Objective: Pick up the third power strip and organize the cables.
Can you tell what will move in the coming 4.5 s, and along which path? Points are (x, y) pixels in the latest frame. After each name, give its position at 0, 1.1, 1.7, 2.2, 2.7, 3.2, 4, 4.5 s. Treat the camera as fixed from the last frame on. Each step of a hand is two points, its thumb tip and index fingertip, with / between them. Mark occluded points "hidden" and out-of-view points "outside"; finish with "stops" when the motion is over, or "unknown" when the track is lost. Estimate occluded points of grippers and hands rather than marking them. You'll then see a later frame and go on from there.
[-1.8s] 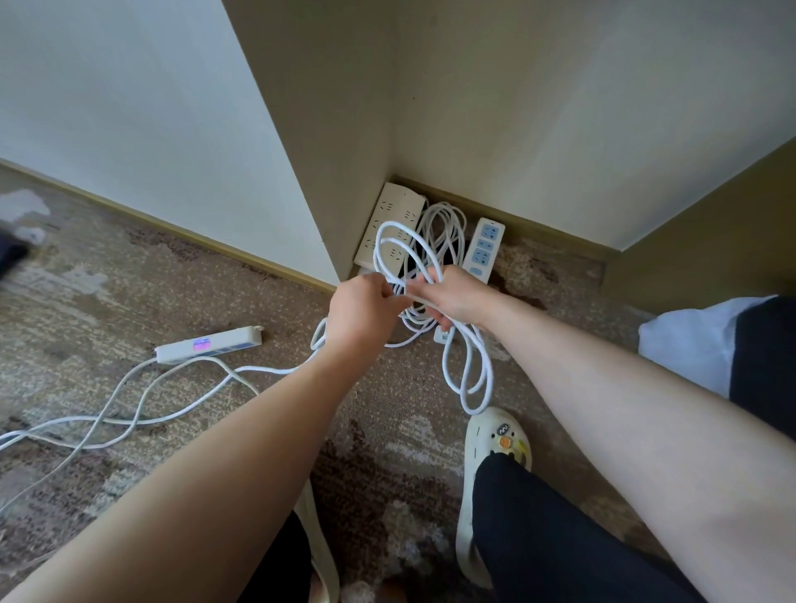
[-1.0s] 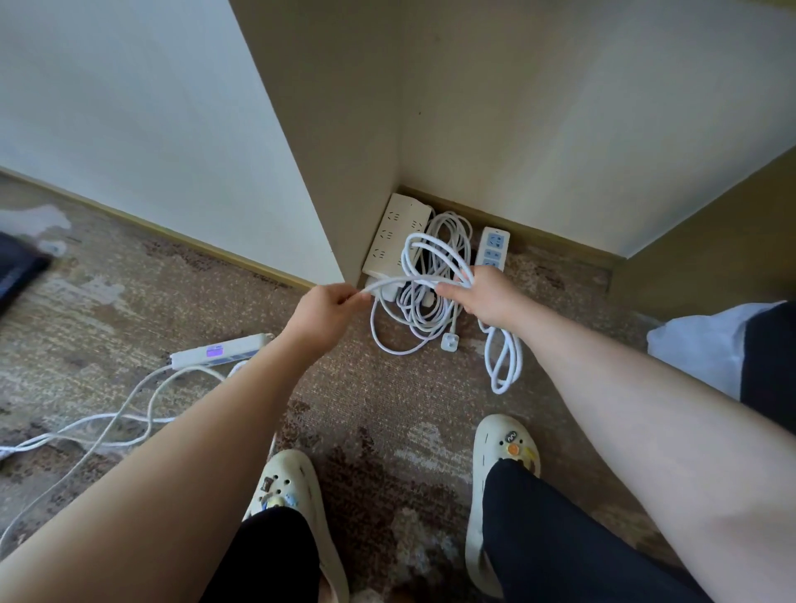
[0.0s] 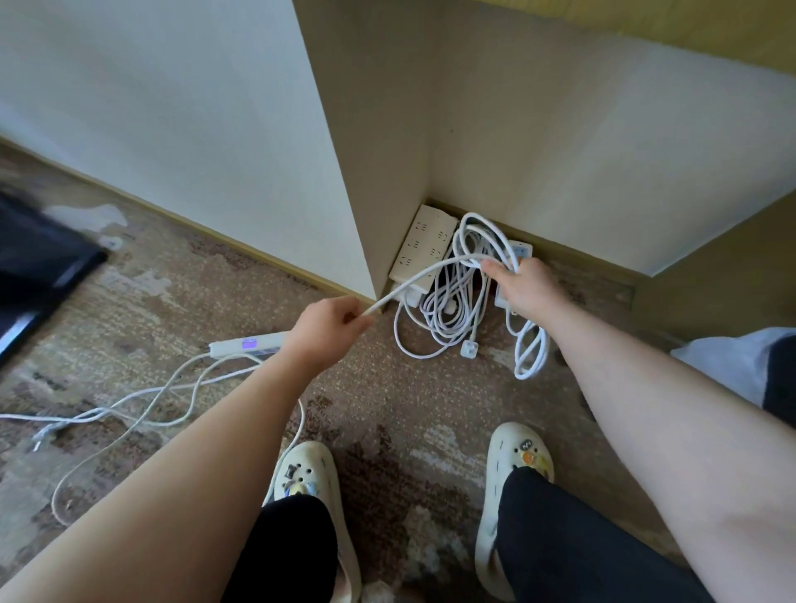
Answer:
white power strip with long thick cable: (510, 283) (522, 272) (548, 262) (518, 274) (506, 274) (507, 265) (526, 261) (552, 265)
left hand: (369, 315)/(356, 331) (345, 284)/(344, 314) (350, 307)/(358, 327) (457, 303)/(471, 308) (480, 307)/(481, 327) (472, 334)/(467, 355) (397, 336)/(387, 353) (368, 353)/(370, 370)
right hand: (481, 259)/(504, 287) (504, 234)/(512, 270) (538, 224)/(543, 265) (501, 240)/(498, 271) (481, 273)/(480, 278) (478, 248)/(487, 270) (492, 253)/(511, 261) (524, 253)/(548, 262)

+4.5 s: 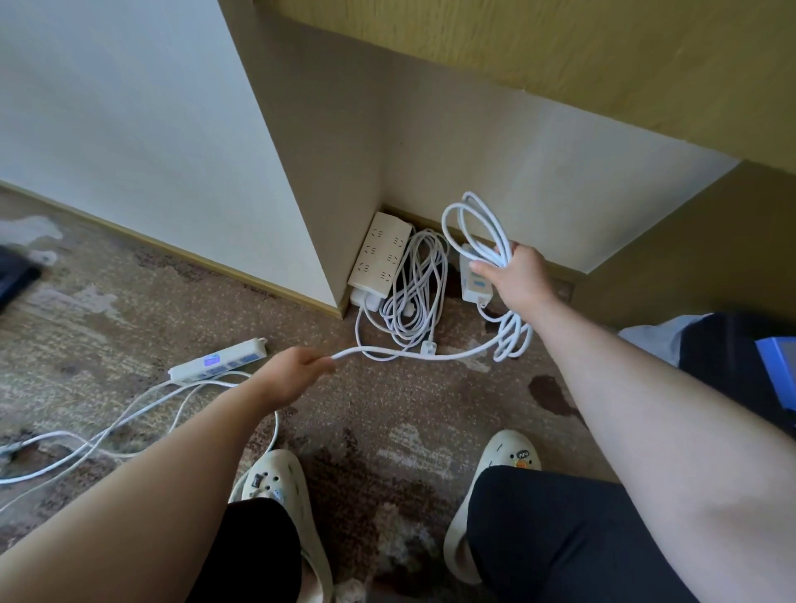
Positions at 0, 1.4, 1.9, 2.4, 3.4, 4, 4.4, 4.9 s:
white power strip with long thick cable: (495, 271) (456, 295) (454, 299) (448, 290) (449, 298) (457, 285) (477, 282) (493, 277)
left hand: (329, 361)/(331, 378) (418, 299)/(384, 259) (417, 299)/(394, 275) (382, 246)/(375, 275) (373, 261)/(360, 284) (346, 285)/(348, 305) (327, 298)/(338, 312) (345, 308)/(345, 319)
right hand: (470, 260)/(492, 268) (418, 301)/(441, 308) (429, 320)/(450, 317) (434, 308)/(438, 282) (422, 307)/(455, 310) (449, 266)/(466, 301) (462, 249)/(476, 291) (498, 240)/(494, 281)

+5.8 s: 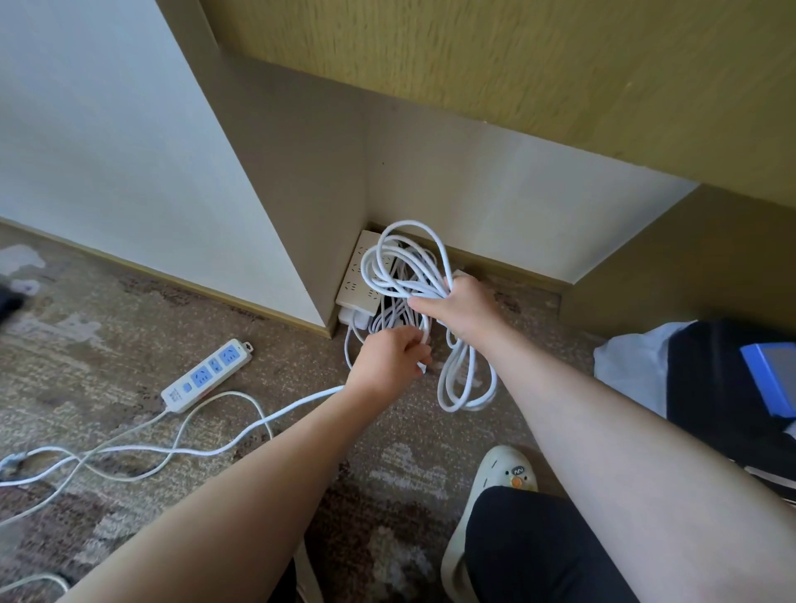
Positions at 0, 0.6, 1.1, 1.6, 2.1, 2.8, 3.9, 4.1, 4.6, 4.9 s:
white power strip with long thick cable: (439, 298) (451, 295) (469, 285) (449, 289) (478, 280) (443, 312) (434, 311) (429, 314) (425, 308) (422, 311)
left hand: (421, 346)/(424, 363) (424, 373)/(426, 389) (368, 372)/(368, 386) (386, 363)/(379, 376) (294, 371)/(303, 380) (405, 318)/(395, 338) (392, 282)/(340, 254) (382, 282)/(371, 292) (363, 269)/(357, 303) (360, 278)/(357, 307)
right hand: (409, 300)/(425, 307) (429, 285)/(435, 290) (453, 266)/(464, 278) (432, 289)/(446, 295) (458, 269)/(472, 279) (413, 311)/(429, 325) (418, 330)/(423, 322) (405, 341)/(417, 328) (416, 326)/(425, 310) (409, 324)/(435, 319)

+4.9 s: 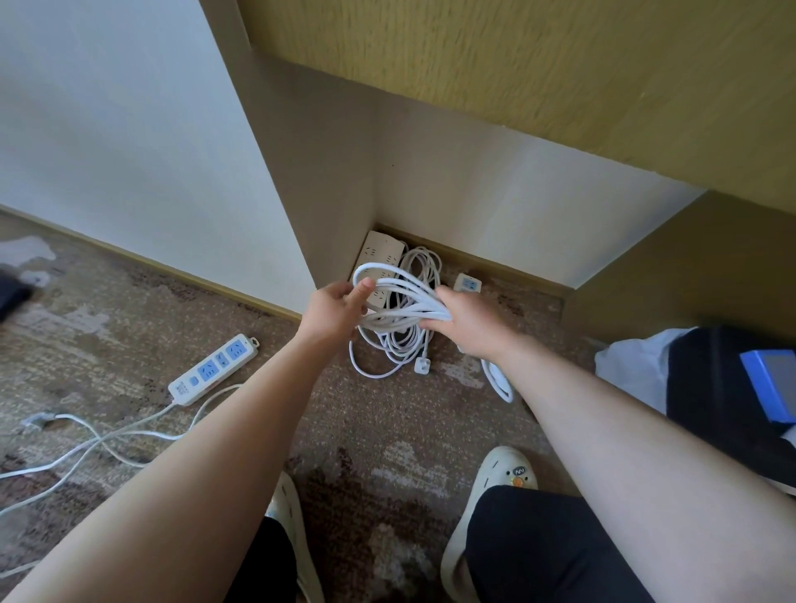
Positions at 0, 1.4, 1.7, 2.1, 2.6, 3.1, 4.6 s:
white power strip with long thick cable: (430, 310) (473, 291) (465, 291) (458, 297) (457, 288) (468, 281) (444, 313)
left hand: (372, 275)/(367, 304) (316, 308)/(332, 309) (418, 332)/(415, 341) (439, 344)/(437, 360) (418, 360)/(413, 383) (389, 377)/(400, 382) (409, 322)/(399, 343)
right hand: (417, 323)/(443, 317) (463, 264)/(477, 296) (442, 266)/(464, 291) (429, 297)/(447, 300) (433, 296)/(453, 292) (444, 283)/(458, 287) (425, 322)/(436, 319)

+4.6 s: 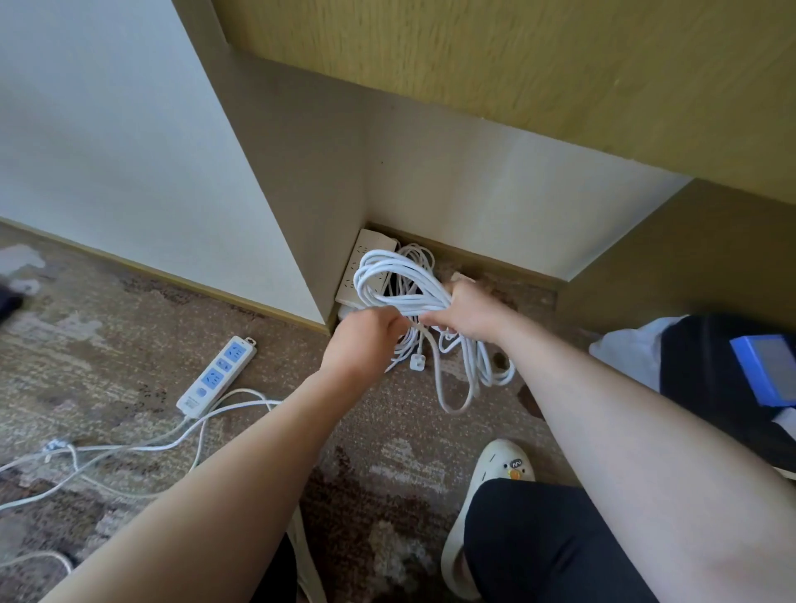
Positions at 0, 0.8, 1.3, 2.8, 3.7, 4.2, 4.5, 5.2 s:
white power strip with long thick cable: (435, 308) (439, 313) (434, 307) (466, 292) (458, 291) (467, 287) (433, 295) (438, 286)
left hand: (400, 318)/(391, 340) (390, 296)/(391, 323) (396, 295)/(391, 325) (372, 337)/(374, 352) (384, 330)/(393, 351) (339, 312)/(355, 303) (400, 324)/(414, 338) (417, 340)/(431, 347)
right hand: (417, 318)/(427, 315) (427, 328)/(429, 323) (418, 321)/(420, 314) (446, 265)/(461, 287) (437, 281)/(453, 295) (445, 273)/(459, 291) (401, 283)/(426, 307) (419, 296)/(426, 298)

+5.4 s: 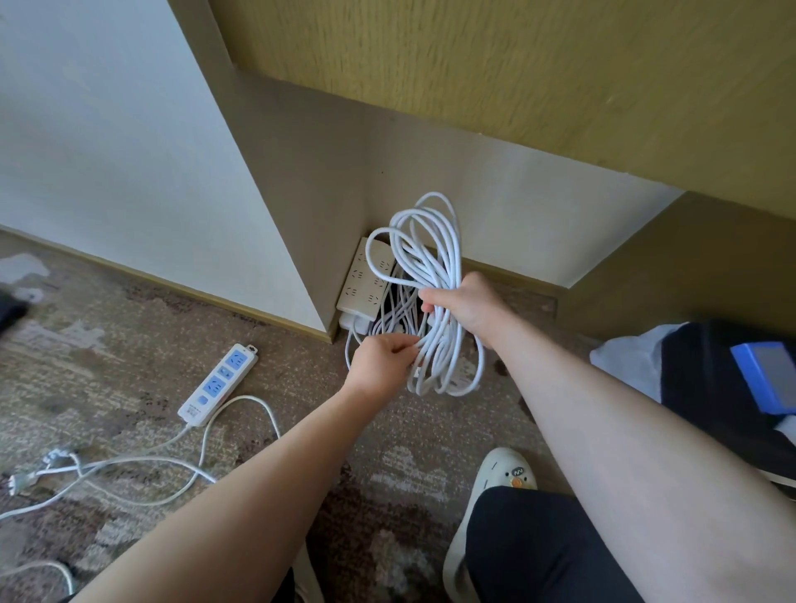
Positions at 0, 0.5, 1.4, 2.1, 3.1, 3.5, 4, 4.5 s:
white power strip with long thick cable: (442, 292) (454, 282) (481, 281) (431, 317) (429, 318) (439, 312) (460, 302) (483, 290)
left hand: (412, 346)/(429, 344) (385, 356)/(390, 368) (281, 352)/(289, 355) (393, 330)/(385, 349) (393, 301)/(397, 329) (379, 311)/(386, 332) (319, 288)/(335, 305) (291, 310)/(309, 314)
right hand: (423, 303)/(430, 314) (428, 286)/(444, 289) (476, 281)/(479, 285) (413, 320)/(426, 317) (415, 327)/(415, 323) (418, 316)/(428, 316) (433, 279)/(455, 299) (463, 254)/(480, 278)

